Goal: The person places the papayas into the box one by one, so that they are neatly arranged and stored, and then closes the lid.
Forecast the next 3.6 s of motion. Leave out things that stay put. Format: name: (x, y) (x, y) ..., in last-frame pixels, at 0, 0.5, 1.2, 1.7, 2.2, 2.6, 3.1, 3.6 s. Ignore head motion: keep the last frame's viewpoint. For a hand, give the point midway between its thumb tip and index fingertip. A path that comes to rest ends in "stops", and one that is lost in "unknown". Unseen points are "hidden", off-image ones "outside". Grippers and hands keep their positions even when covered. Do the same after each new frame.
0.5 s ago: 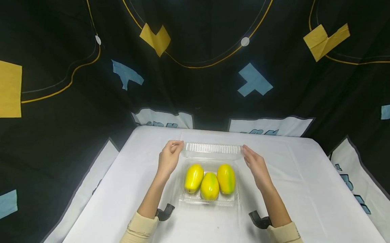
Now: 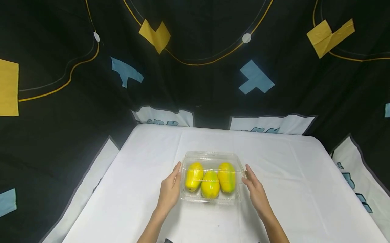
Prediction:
left hand: (176, 166) (177, 180) (177, 183) (177, 184) (177, 184) (177, 185) (176, 183) (150, 164)
right hand: (239, 169) (236, 182) (237, 184) (238, 184) (237, 185) (237, 185) (239, 185) (269, 170)

